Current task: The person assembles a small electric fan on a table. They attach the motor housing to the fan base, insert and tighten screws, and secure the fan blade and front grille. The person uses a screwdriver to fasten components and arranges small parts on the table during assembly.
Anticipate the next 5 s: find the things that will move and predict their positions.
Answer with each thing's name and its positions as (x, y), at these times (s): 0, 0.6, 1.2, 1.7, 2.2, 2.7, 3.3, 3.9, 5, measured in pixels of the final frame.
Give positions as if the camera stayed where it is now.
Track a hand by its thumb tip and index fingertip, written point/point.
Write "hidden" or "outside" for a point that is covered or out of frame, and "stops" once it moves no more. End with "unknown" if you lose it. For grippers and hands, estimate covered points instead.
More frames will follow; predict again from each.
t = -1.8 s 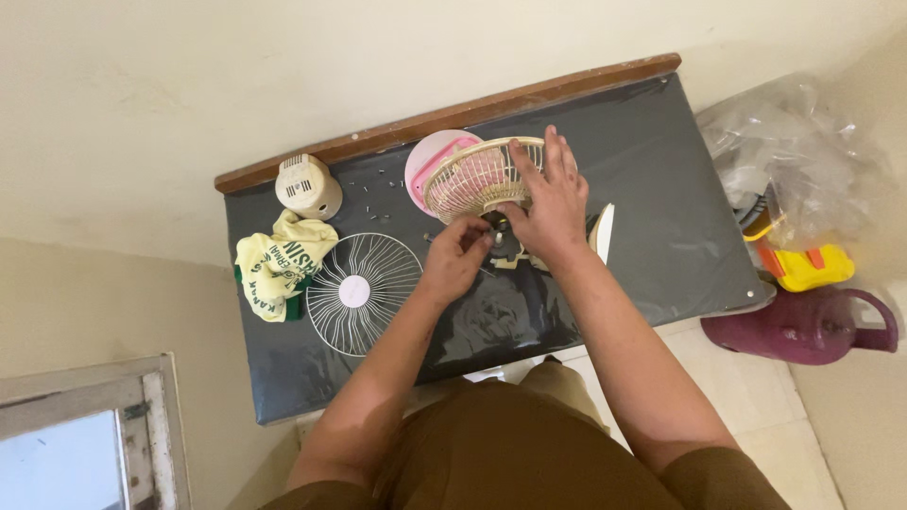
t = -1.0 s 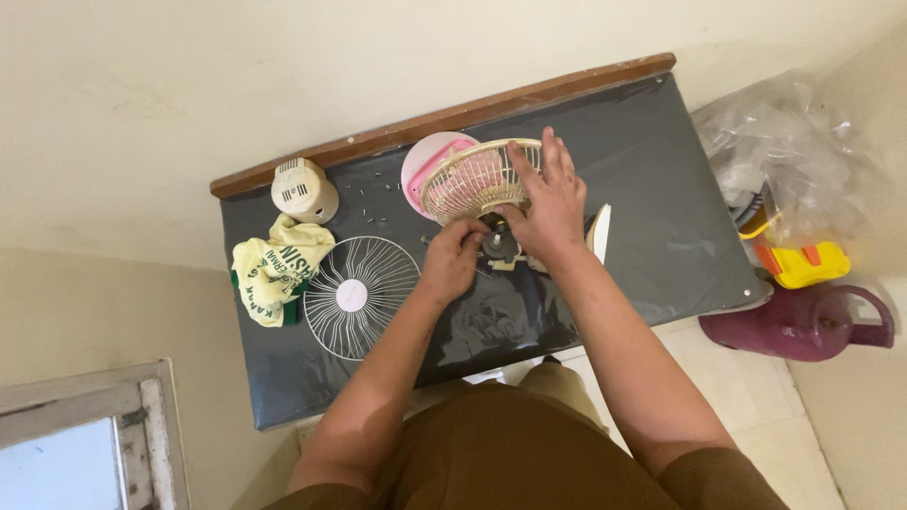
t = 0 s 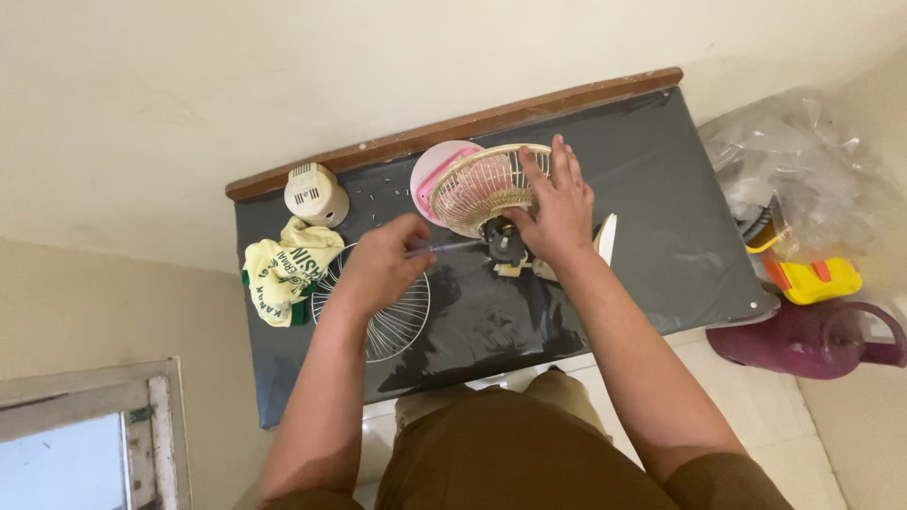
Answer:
dark-handled screwdriver: (434, 249) (455, 200) (469, 210) (483, 209) (482, 213) (480, 214) (492, 228) stops
left hand: (429, 259)/(422, 239) (440, 184)/(442, 187) (468, 195)/(461, 193) (487, 203)/(489, 164) (491, 196)/(492, 172) (482, 190)/(486, 183) (492, 173)/(489, 204) (500, 179)/(500, 212) (480, 178)/(488, 209)
right hand: (508, 215)/(522, 148) (506, 217)/(521, 151) (507, 218)/(519, 152) (508, 221)/(516, 155) (506, 221)/(514, 156) (506, 221)/(514, 156) (505, 221)/(505, 161) stops

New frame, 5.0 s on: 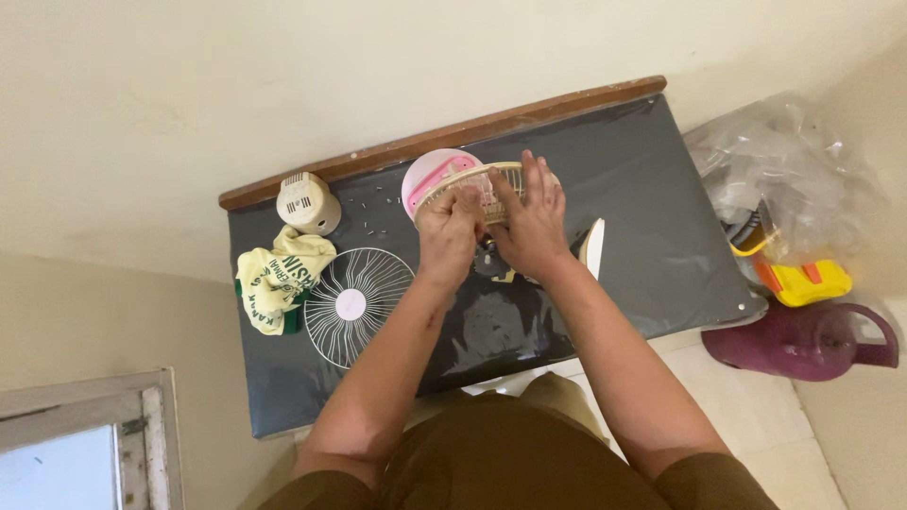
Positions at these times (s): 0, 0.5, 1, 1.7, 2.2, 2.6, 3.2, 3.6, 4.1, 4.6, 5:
dark-handled screwdriver: (482, 237) (455, 233) (436, 281) (438, 269) stops
left hand: (470, 187)/(479, 217) (479, 233)/(471, 227) (448, 270)/(433, 256) (374, 201)/(364, 192) (378, 198)/(374, 190) (493, 265)/(498, 255) (492, 274)/(492, 261) (507, 273)/(509, 264) (510, 267)/(517, 262) (515, 270)/(508, 261) (510, 269)/(507, 255)
right hand: (494, 227)/(496, 170) (504, 221)/(510, 161) (502, 216)/(517, 151) (504, 220)/(518, 153) (503, 220)/(517, 154) (498, 226)/(500, 159) (514, 234)/(504, 162) (514, 235)/(504, 165) (517, 230)/(502, 166) stops

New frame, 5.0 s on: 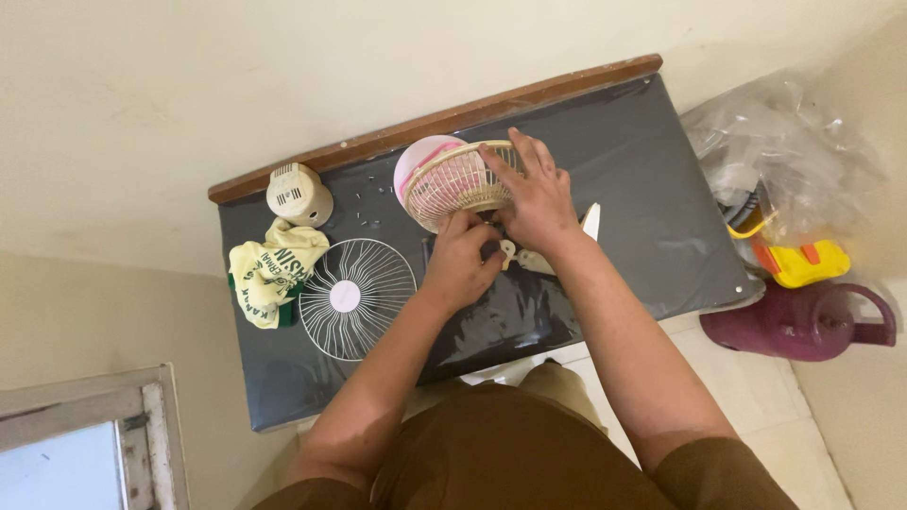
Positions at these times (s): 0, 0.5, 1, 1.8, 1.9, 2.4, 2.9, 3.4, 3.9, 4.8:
dark-handled screwdriver: (427, 255) (427, 255) (427, 255) (428, 280) (429, 283) (414, 258) (473, 218) (476, 216) (480, 216) (489, 219)
left hand: (499, 256)/(496, 243) (503, 253)/(494, 250) (501, 255)/(497, 245) (445, 236)/(441, 230) (432, 241)/(424, 236) (422, 245)/(416, 236) (466, 211)/(471, 197) (474, 217)/(480, 201) (479, 219)/(483, 201) (487, 206)/(490, 183)

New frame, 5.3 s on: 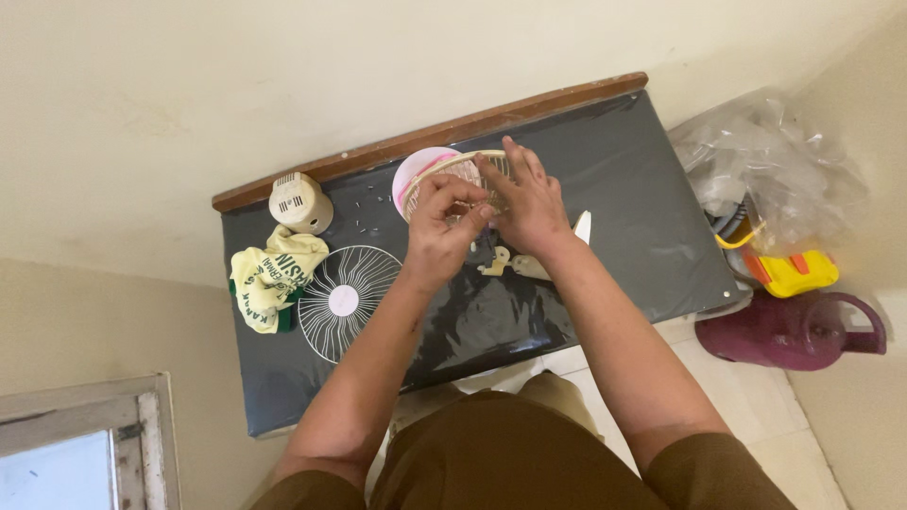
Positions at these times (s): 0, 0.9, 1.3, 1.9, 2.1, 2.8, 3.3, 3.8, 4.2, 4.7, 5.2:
cream fan rear grille with motor: (465, 191) (461, 193) (457, 192) (455, 198) (457, 198) (450, 194) (457, 193) (459, 189) (473, 191) (478, 199) (483, 197)
dark-handled screwdriver: (480, 224) (478, 226) (478, 221) (478, 205) hidden hidden hidden hidden (424, 253) (438, 283) hidden
left hand: (483, 207)/(483, 192) (488, 213)/(482, 194) (476, 196)/(485, 196) (489, 198)/(497, 213) (490, 196)/(503, 221) (486, 177)/(490, 220) (487, 186)/(497, 215) (486, 182)/(485, 211) (430, 257)/(426, 238) (445, 260)/(432, 243) (478, 282)/(473, 237)
right hand: (492, 224)/(478, 158) (489, 215)/(474, 155) (488, 222)/(476, 159) (490, 219)/(477, 162) (486, 223)/(479, 164) (481, 226)/(469, 158) (491, 209)/(480, 154) (494, 220)/(481, 151) (501, 215)/(502, 142) (498, 224)/(531, 153) (502, 225)/(548, 161)

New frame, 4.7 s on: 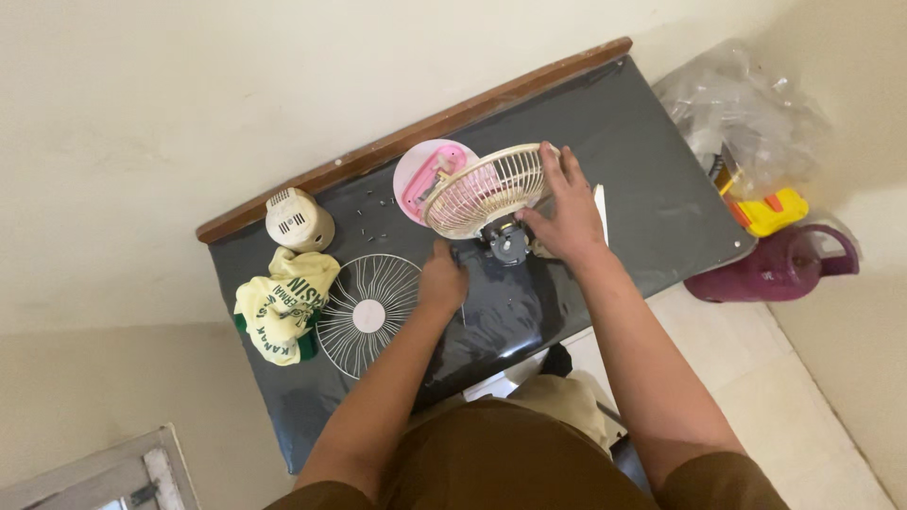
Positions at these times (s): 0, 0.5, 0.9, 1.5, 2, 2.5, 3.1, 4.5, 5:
cream fan base with neck: (598, 215) (598, 215) (598, 215) (644, 220) (632, 213) (613, 218) (579, 220) (578, 236) (578, 236)
left hand: (462, 263)/(446, 248) (510, 280)/(500, 236) (531, 245)/(519, 209) (531, 183)/(514, 170) (515, 168)/(505, 164) (507, 178)/(486, 165) (512, 252)/(499, 246) (412, 234)/(405, 231) (488, 247)/(489, 239)
right hand: (520, 219)/(547, 145) (524, 219)/(563, 150) (544, 215)/(560, 166) (526, 264)/(543, 210) (552, 250)/(547, 226) (549, 253)/(536, 233) (522, 249)/(520, 225) (460, 231)/(464, 218) (494, 245)/(498, 244)

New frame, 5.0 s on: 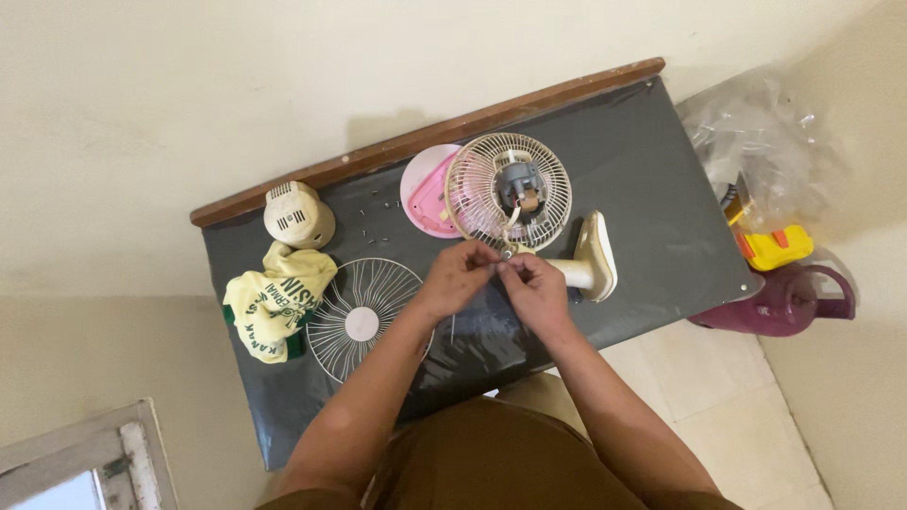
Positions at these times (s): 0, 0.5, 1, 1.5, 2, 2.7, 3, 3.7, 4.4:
cream fan base with neck: (585, 265) (592, 266) (564, 272) (565, 277) stops
left hand: (491, 267)/(494, 259) (502, 259)/(504, 257) (524, 259)/(525, 260) (531, 252)/(530, 247) (534, 256)/(535, 253) (536, 261)/(539, 257) (536, 255)/(543, 251) (548, 250)/(550, 246) (542, 257)/(539, 254)
right hand: (498, 267)/(502, 266) (528, 268)/(532, 248) (545, 258)/(541, 245) (545, 253)/(540, 238) (543, 265)/(541, 241) (544, 267)/(541, 244) (551, 262)/(548, 239) stops

